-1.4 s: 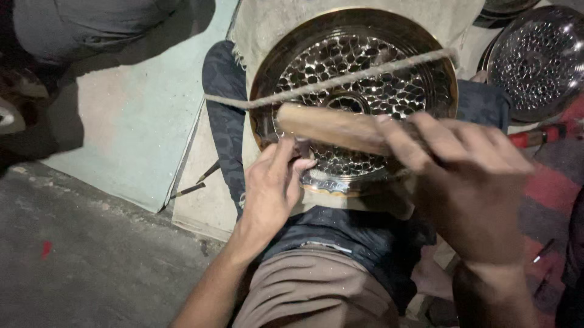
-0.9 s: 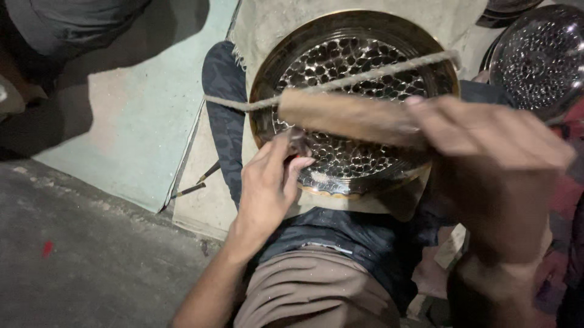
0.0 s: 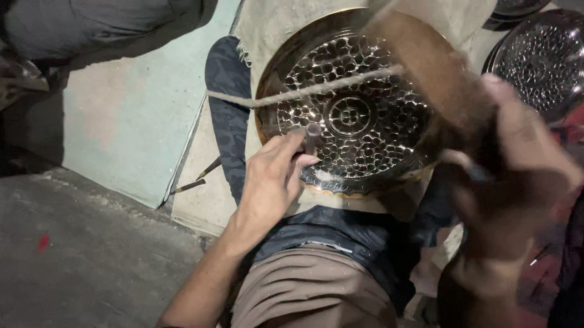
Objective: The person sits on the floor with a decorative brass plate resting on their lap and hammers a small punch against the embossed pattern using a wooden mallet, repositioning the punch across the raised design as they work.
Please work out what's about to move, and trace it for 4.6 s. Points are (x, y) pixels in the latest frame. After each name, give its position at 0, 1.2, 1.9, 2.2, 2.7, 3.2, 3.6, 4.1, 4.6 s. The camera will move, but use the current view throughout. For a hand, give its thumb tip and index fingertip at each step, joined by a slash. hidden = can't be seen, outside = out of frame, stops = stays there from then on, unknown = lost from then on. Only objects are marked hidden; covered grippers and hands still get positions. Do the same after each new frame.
wooden mallet: (443, 84) (481, 163) (524, 130) (429, 100) (364, 110) (363, 105) (388, 105) (447, 79) (365, 84)
small metal punch: (312, 138) (297, 127) (332, 127) (336, 129) (332, 134) (331, 137) (331, 123) (332, 129) (335, 132)
left hand: (301, 160)/(304, 130) (312, 141)/(305, 111) (333, 144)/(334, 114) (330, 147)/(334, 121) (328, 148)/(326, 132) (323, 148)/(323, 137) (326, 141)/(329, 115) (332, 145)/(335, 119) (328, 146)/(334, 128)
right hand: (443, 136)/(440, 105) (440, 188)/(462, 167) (431, 186)/(466, 173) (434, 168)/(493, 130) (433, 154)/(424, 118) (422, 165)/(445, 126) (428, 155)/(450, 112) (417, 156)/(482, 110) (435, 139)/(438, 104)

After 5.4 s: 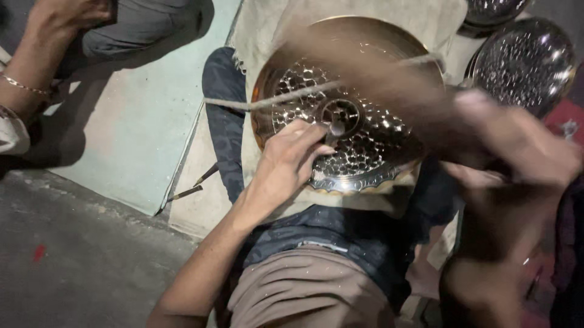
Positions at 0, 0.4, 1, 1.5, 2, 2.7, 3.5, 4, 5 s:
wooden mallet: (388, 87) (351, 112) (499, 156) (361, 119) (369, 108) (349, 115) (370, 107) (351, 125) (372, 119)
right hand: (433, 146)/(467, 97) (410, 171)/(406, 134) (406, 187)/(485, 152) (424, 156)/(424, 112) (431, 142)/(416, 105) (425, 141)/(409, 110) (431, 142)/(440, 114) (421, 151)/(417, 127) (426, 174)/(439, 141)

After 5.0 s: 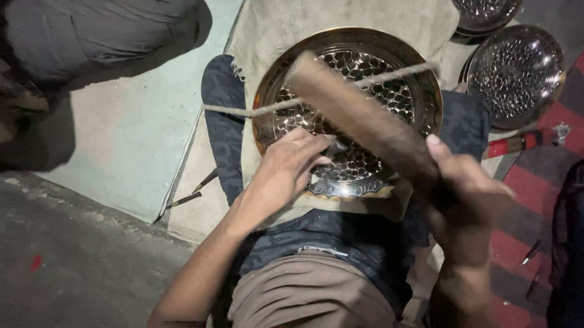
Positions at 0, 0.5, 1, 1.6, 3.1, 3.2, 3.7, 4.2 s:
wooden mallet: (370, 123) (502, 116) (398, 103) (357, 113) (478, 104) (355, 133) (371, 123) (467, 104)
small metal punch: (335, 147) (329, 143) (329, 144) (329, 147) (343, 149) (336, 152) (341, 152) (317, 140)
left hand: (319, 161)/(330, 140) (317, 162)/(322, 137) (315, 160)/(322, 135) (314, 161)/(325, 141) (319, 164)/(336, 142) (312, 159)/(334, 140) (315, 165)/(332, 144) (307, 159)/(311, 132)
right hand: (423, 177)/(435, 144) (424, 178)/(492, 148) (408, 169)/(437, 124) (406, 157)/(406, 124) (419, 169)/(421, 147) (418, 174)/(417, 155) (404, 182)/(408, 165) (390, 177)/(421, 146)

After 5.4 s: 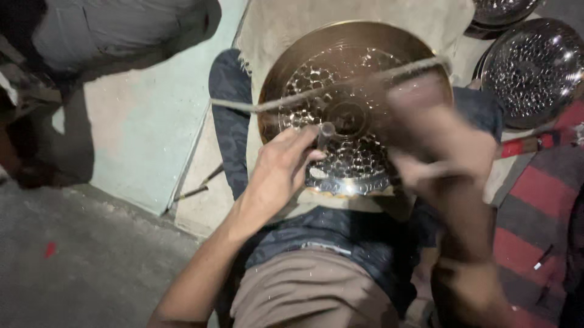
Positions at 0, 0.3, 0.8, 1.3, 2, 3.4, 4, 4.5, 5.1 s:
wooden mallet: (374, 96) (330, 121) (332, 118) (338, 117) (331, 126) (328, 122) (471, 94) (509, 90) (363, 78)
small metal punch: (325, 136) (322, 144) (321, 142) (323, 141) (321, 148) (319, 147) (283, 141) (320, 119) (319, 118)
embossed brass plate: (355, 108) (355, 108) (355, 108) (355, 108) (355, 108) (355, 108) (345, 105) (335, 102) (335, 102)
left hand: (311, 152)/(324, 127) (317, 152)/(319, 132) (314, 151)/(320, 133) (307, 155)/(326, 129) (314, 154)/(326, 133) (315, 155)/(314, 145) (299, 146)/(290, 135) (326, 133)/(325, 116) (319, 134)/(326, 119)
right hand: (413, 127)/(405, 98) (399, 147)/(381, 118) (415, 153)/(390, 121) (417, 159)/(393, 127) (415, 159)/(385, 134) (414, 162)/(391, 137) (410, 162)/(440, 152) (437, 153)/(472, 134) (407, 151)/(439, 94)

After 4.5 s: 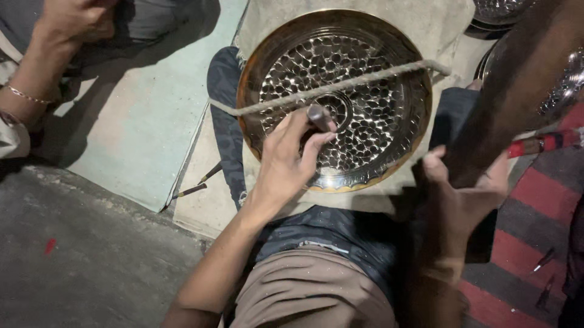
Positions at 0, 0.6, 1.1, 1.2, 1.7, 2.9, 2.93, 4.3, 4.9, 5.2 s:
wooden mallet: (511, 91) (362, 77) (338, 100) (348, 59) (475, 64) (366, 57) (407, 54) (331, 117) (372, 48) (307, 68)
small metal punch: (319, 118) (319, 117) (324, 124) (325, 118) (332, 115) (329, 119) (330, 119) hidden (325, 125) (326, 126)
left hand: (325, 133)/(324, 116) (318, 133)/(326, 118) (326, 133)/(325, 123) (323, 134)/(325, 121) (328, 133)/(329, 114) (323, 135)/(321, 126) (322, 136)/(324, 125) (319, 144)/(327, 139) (321, 140)/(324, 127) (322, 142)/(329, 137)
right hand: (437, 154)/(473, 135) (406, 152)/(438, 95) (424, 123)/(397, 92) (410, 122)/(408, 75) (453, 139)/(420, 92) (425, 129)/(396, 108) (424, 130)/(395, 108) (428, 143)/(380, 100) (415, 125)/(400, 63) (412, 128)/(391, 77)

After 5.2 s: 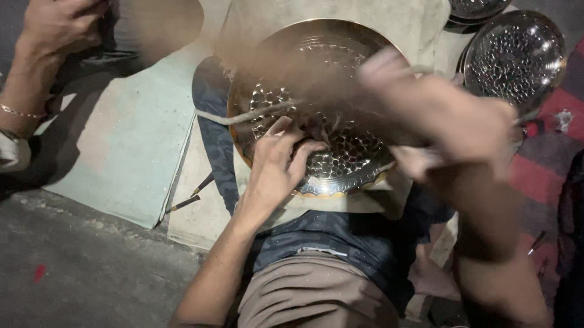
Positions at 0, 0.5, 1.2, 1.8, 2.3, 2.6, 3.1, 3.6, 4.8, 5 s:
wooden mallet: (292, 73) (305, 112) (316, 111) (321, 102) (345, 108) (438, 76) (468, 79) (510, 77) (345, 121) (354, 121)
small metal punch: (316, 128) hidden hidden (323, 141) (325, 137) (335, 133) (338, 132) (342, 131) (326, 142) (327, 141)
left hand: (313, 144)/(319, 139) (315, 146)/(322, 134) (315, 146)/(324, 139) (315, 148)/(324, 144) (319, 148)/(320, 135) (321, 148)/(330, 124) (323, 148)/(332, 124) (325, 147)/(335, 120) (325, 149)/(321, 135) (325, 149)/(323, 137)
right hand: (400, 126)/(375, 77) (402, 121)/(373, 88) (410, 128)/(379, 103) (403, 140)/(396, 111) (428, 131)/(429, 108) (443, 125)/(448, 98) (434, 132)/(432, 100) (448, 135)/(454, 100) (433, 138)/(392, 118) (432, 142)/(404, 123)

